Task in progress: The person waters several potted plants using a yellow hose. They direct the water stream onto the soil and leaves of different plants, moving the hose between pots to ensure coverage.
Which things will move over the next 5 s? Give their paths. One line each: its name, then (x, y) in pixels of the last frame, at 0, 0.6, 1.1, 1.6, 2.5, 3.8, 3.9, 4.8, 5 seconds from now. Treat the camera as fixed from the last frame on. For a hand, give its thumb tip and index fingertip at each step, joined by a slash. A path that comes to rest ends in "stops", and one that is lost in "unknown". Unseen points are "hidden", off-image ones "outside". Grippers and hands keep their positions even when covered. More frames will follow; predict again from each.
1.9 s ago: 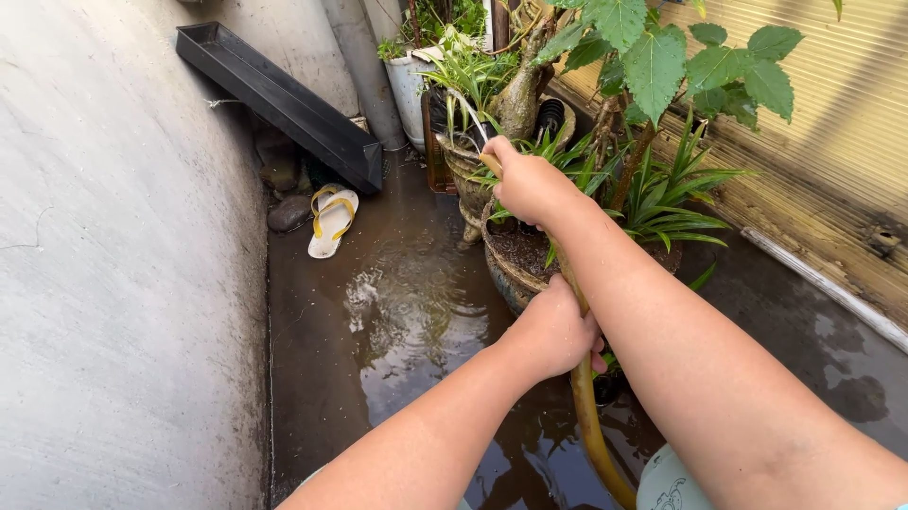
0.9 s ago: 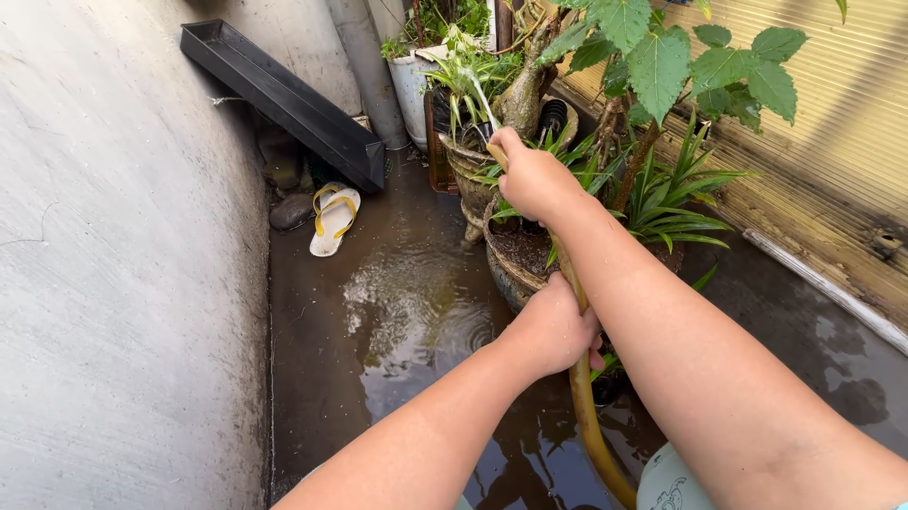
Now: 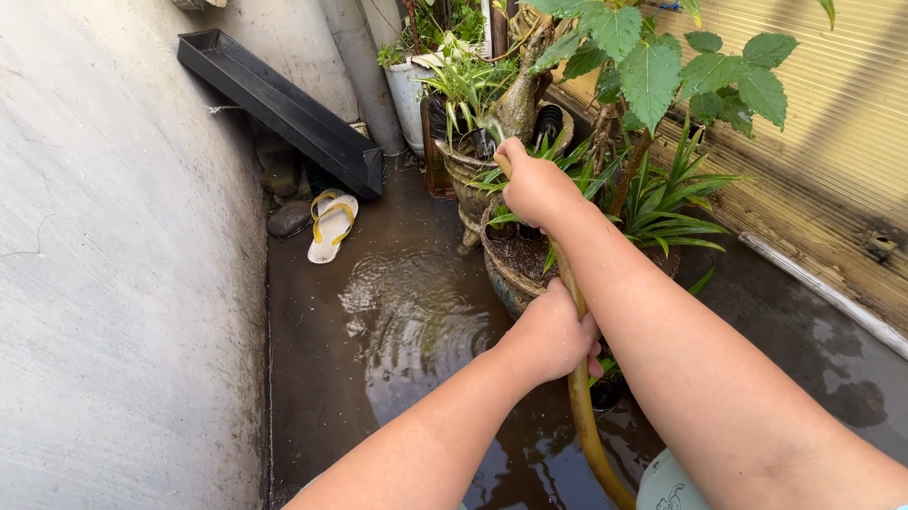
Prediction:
yellow garden hose: (579, 381) (585, 384) (602, 384) (612, 385) (609, 383) (600, 378) stops
left hand: (598, 311)/(584, 317) (614, 319)/(593, 322) (629, 319)/(611, 318) (639, 320)/(625, 319) (637, 317)/(621, 315) (617, 310)/(596, 300) (617, 309)/(595, 301) (616, 304)/(588, 300) (616, 299)/(579, 290)
right hand: (514, 183)/(507, 159) (520, 198)/(515, 177) (536, 185)/(529, 159) (549, 184)/(541, 159) (545, 180)/(537, 152) (531, 171)/(522, 143) (529, 171)/(520, 141) (518, 178)/(509, 146) (509, 164)/(495, 127)

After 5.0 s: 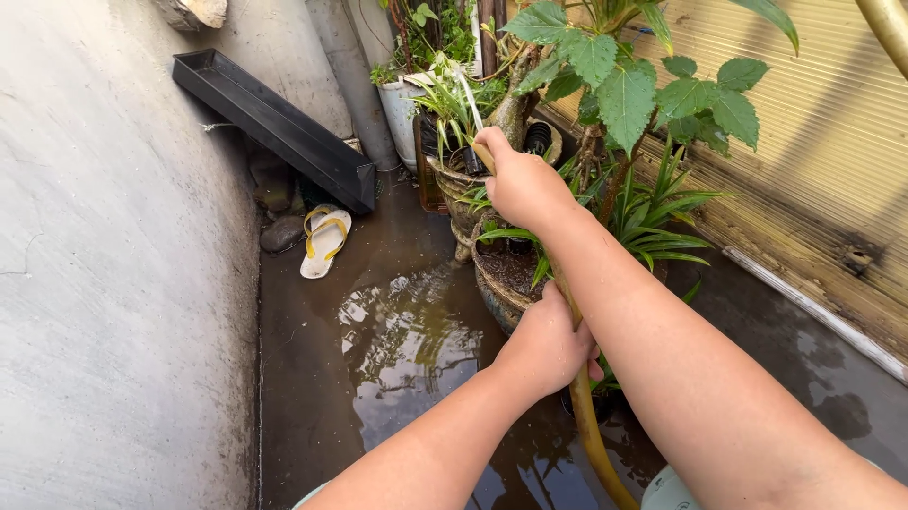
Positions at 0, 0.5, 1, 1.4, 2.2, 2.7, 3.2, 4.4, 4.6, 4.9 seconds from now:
left hand: (597, 314)/(563, 305) (588, 315)/(564, 310) (587, 321)/(575, 319) (585, 322)/(575, 319) (586, 319)/(575, 320) (586, 321)/(576, 317) (588, 321)/(577, 322) (588, 324)/(578, 321) (586, 326)/(579, 321) (601, 327)/(591, 326)
right hand: (492, 182)/(479, 147) (486, 183)/(474, 148) (496, 185)/(477, 151) (493, 187)/(473, 151) (490, 183)/(473, 147) (489, 179)/(473, 146) (491, 185)/(473, 151) (494, 190)/(477, 155) (494, 189)/(476, 156) (519, 212)/(489, 190)

